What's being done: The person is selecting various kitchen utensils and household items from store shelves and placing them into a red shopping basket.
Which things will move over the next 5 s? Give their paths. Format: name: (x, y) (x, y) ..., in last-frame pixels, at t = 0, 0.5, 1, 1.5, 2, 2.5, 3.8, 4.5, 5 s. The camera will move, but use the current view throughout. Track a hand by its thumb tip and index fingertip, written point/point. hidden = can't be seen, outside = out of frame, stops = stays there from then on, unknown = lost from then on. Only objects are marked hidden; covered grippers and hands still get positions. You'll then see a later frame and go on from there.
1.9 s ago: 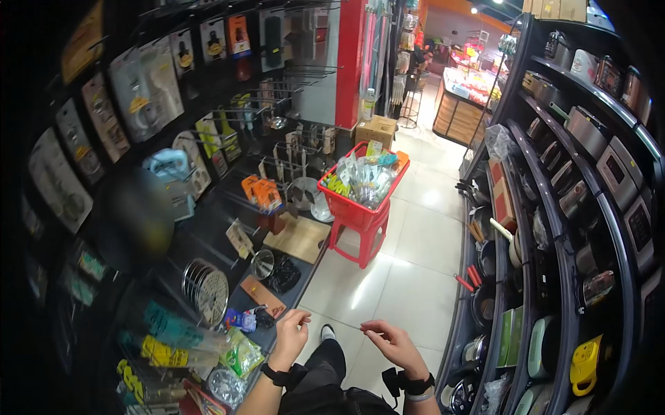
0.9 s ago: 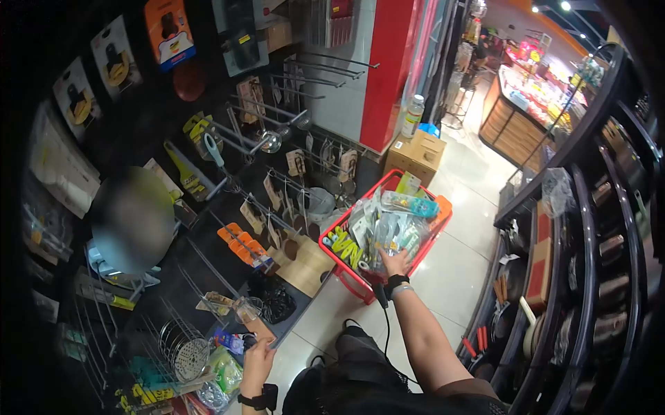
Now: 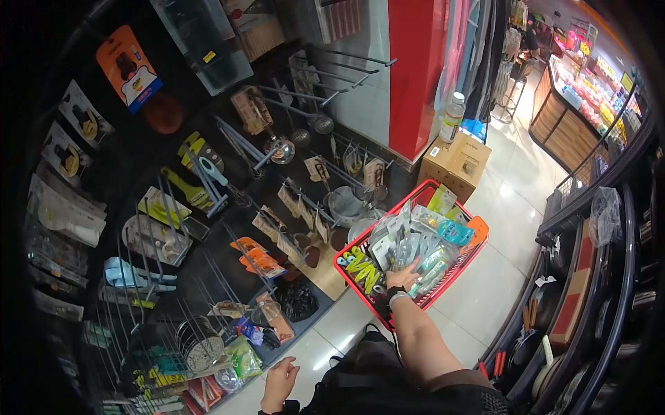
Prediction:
carded steel spoon: hidden (415, 261) (298, 288) (219, 329) (172, 360) (114, 385) (50, 311) (47, 292) (47, 292)
carded steel fork: hidden hidden hidden hidden hidden (160, 413) (137, 396) (119, 386) (83, 377)
left hand: (299, 369)/(294, 360) (300, 365)/(297, 355) (282, 339)/(281, 330) (238, 371)/(235, 361) (219, 404)/(221, 398) outside (65, 342)/(66, 333) (85, 364)/(88, 359) (116, 393)/(121, 391)
right hand: (393, 275)/(423, 257) (402, 275)/(409, 260) (328, 330)/(316, 302) (282, 357)/(263, 333) (271, 381)/(244, 353) (226, 411)/(193, 365) (202, 402)/(181, 362) (185, 398)/(171, 368) (163, 406)/(144, 366)

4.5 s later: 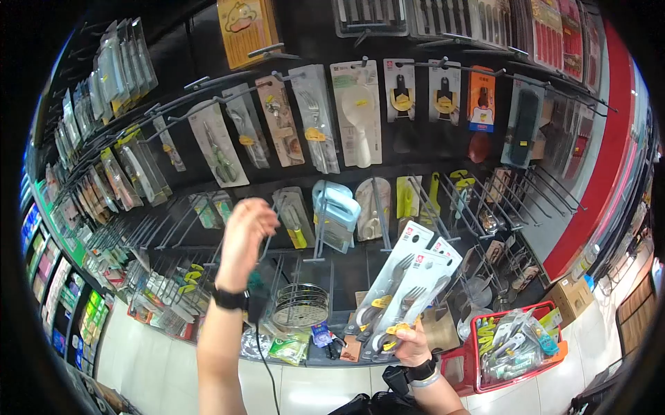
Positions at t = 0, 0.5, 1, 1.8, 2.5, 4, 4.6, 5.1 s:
carded steel fork: (391, 275) (310, 226) (267, 194) (114, 231) (99, 181) (141, 148) stops
carded steel fork: hidden (372, 292) (375, 305) (368, 314) (354, 322) (306, 306) (268, 281) (108, 224)
left hand: (272, 220)/(280, 221) (288, 277)/(294, 280) (256, 241)/(270, 244) (128, 255)/(133, 248) (103, 200)/(109, 194) (265, 298)/(268, 293) (296, 331)/(264, 298) (145, 246)/(121, 238)
right hand: (396, 332)/(390, 302) (379, 325)/(367, 282) (383, 331)/(372, 293) (372, 327)/(363, 298) (362, 336)/(354, 308) (321, 321)/(326, 285) (304, 296)/(299, 280) (308, 306)/(304, 288)

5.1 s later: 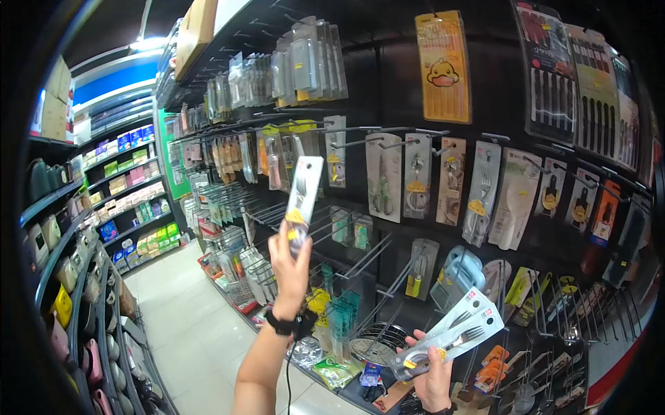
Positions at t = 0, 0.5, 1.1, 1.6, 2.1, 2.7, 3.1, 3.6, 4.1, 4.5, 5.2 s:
carded steel fork: (301, 204) (283, 152) (309, 152) (325, 158) (325, 158) (325, 158) (325, 158) hidden hidden hidden hidden
carded steel fork: (453, 340) (448, 345) (451, 346) (467, 349) (446, 328) (287, 161) (300, 154) (325, 156) (325, 156) (325, 156) hidden
carded steel fork: (453, 320) (451, 327) (454, 327) (471, 330) (444, 313) (436, 336) (441, 339) (454, 342) (426, 319) (294, 165) (314, 150)
left hand: (304, 235)/(282, 215) (290, 179)/(268, 164) (319, 178)/(299, 164) (341, 197)/(325, 183) (408, 366)/(407, 330) (292, 187)/(268, 168) (307, 180)/(286, 163) (359, 222)/(354, 208) (392, 346)/(390, 312) (294, 192)/(273, 172) (317, 176)/(296, 158)
right hand: (433, 347)/(432, 333) (431, 353)/(422, 342) (432, 355)/(424, 345) (444, 356)/(446, 342) (429, 338)/(420, 326) (440, 344)/(426, 334) (446, 346)/(431, 337) (460, 348)/(443, 337) (425, 340)/(409, 321) (423, 344)/(408, 326) (433, 353)/(421, 335)

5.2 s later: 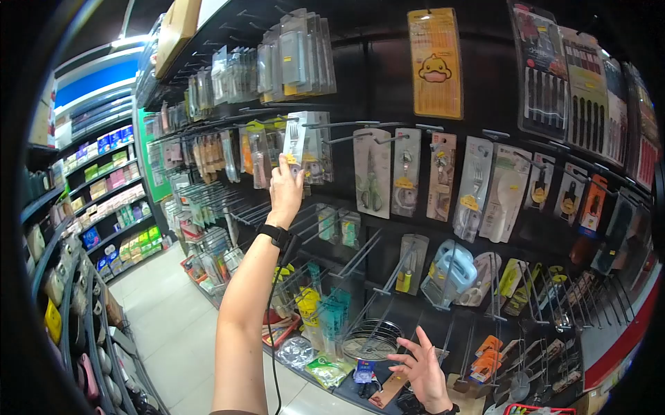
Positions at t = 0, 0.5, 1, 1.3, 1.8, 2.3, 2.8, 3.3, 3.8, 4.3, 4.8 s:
teal barbecue brush pack: hidden hidden outside outside outside hidden (545, 399) (395, 395) (270, 343) (176, 284) (169, 224)
teal barbecue brush pack: hidden hidden hidden hidden hidden hidden hidden hidden hidden (247, 290) (222, 254)
left hand: (300, 172)/(278, 155) (360, 301)/(363, 304) (423, 396)/(419, 398) (462, 403)/(467, 399) (478, 411)/(481, 405) outside/(491, 413) outside/(518, 404) outside/(363, 412) (244, 373)/(247, 370) (174, 314)/(179, 312) (162, 242)/(167, 242)
right hand: (435, 346)/(420, 329) (483, 392)/(473, 398) unknown

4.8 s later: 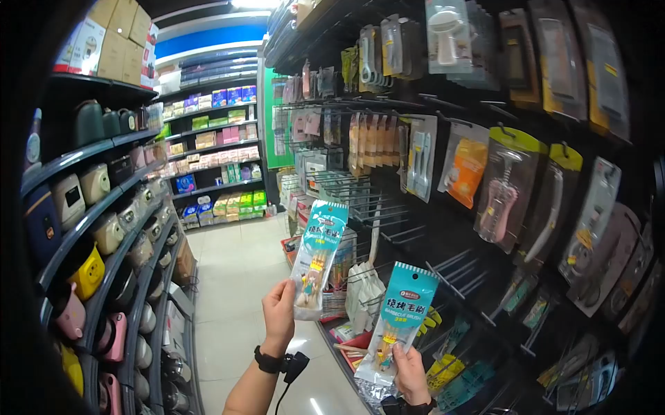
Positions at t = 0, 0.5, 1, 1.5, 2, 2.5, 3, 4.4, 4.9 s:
teal barbecue brush pack: (318, 259) (322, 187) (327, 139) (344, 138) (387, 142) (382, 140) (382, 140) hidden hidden
teal barbecue brush pack: (397, 327) (379, 287) (366, 282) (374, 279) (389, 291) (372, 244) (325, 149) (388, 144) hidden
left hand: (292, 280)/(300, 278) (306, 200)/(314, 200) (316, 149)/(322, 147) (334, 146)/(340, 148) (377, 146)/(381, 152) (338, 245)/(347, 238) (317, 160)/(322, 158) (368, 165)/(365, 163) (398, 407)/(398, 413)
right hand: (394, 349)/(385, 344) (372, 301)/(369, 298) (353, 296)/(349, 298) (361, 292)/(359, 292) (376, 303)/(374, 302) (359, 249)/(360, 244) (327, 244)/(341, 234) (381, 339)/(398, 333) outside

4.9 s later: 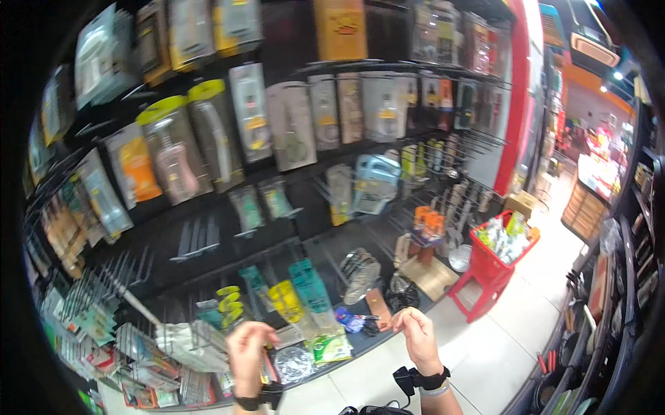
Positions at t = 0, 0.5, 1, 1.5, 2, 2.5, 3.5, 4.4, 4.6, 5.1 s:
carded steel spoon: hidden hidden hidden hidden hidden hidden (486, 185) (404, 149) (403, 129) (383, 116)
left hand: (278, 332)/(286, 334) (461, 292)/(465, 284) (475, 230)/(478, 230) (461, 216)/(462, 219) (484, 215)/(482, 214) (487, 215)/(484, 214) (489, 206)/(482, 203) (436, 181)/(415, 180) (433, 166)/(412, 160) (409, 147)/(383, 144)
right hand: (406, 317)/(400, 328) (498, 312)/(499, 307) (518, 255)/(518, 253) (515, 241)/(519, 240) (510, 235)/(510, 238) (497, 244)/(496, 249) (506, 181)/(501, 181) (485, 190)/(477, 195) stops

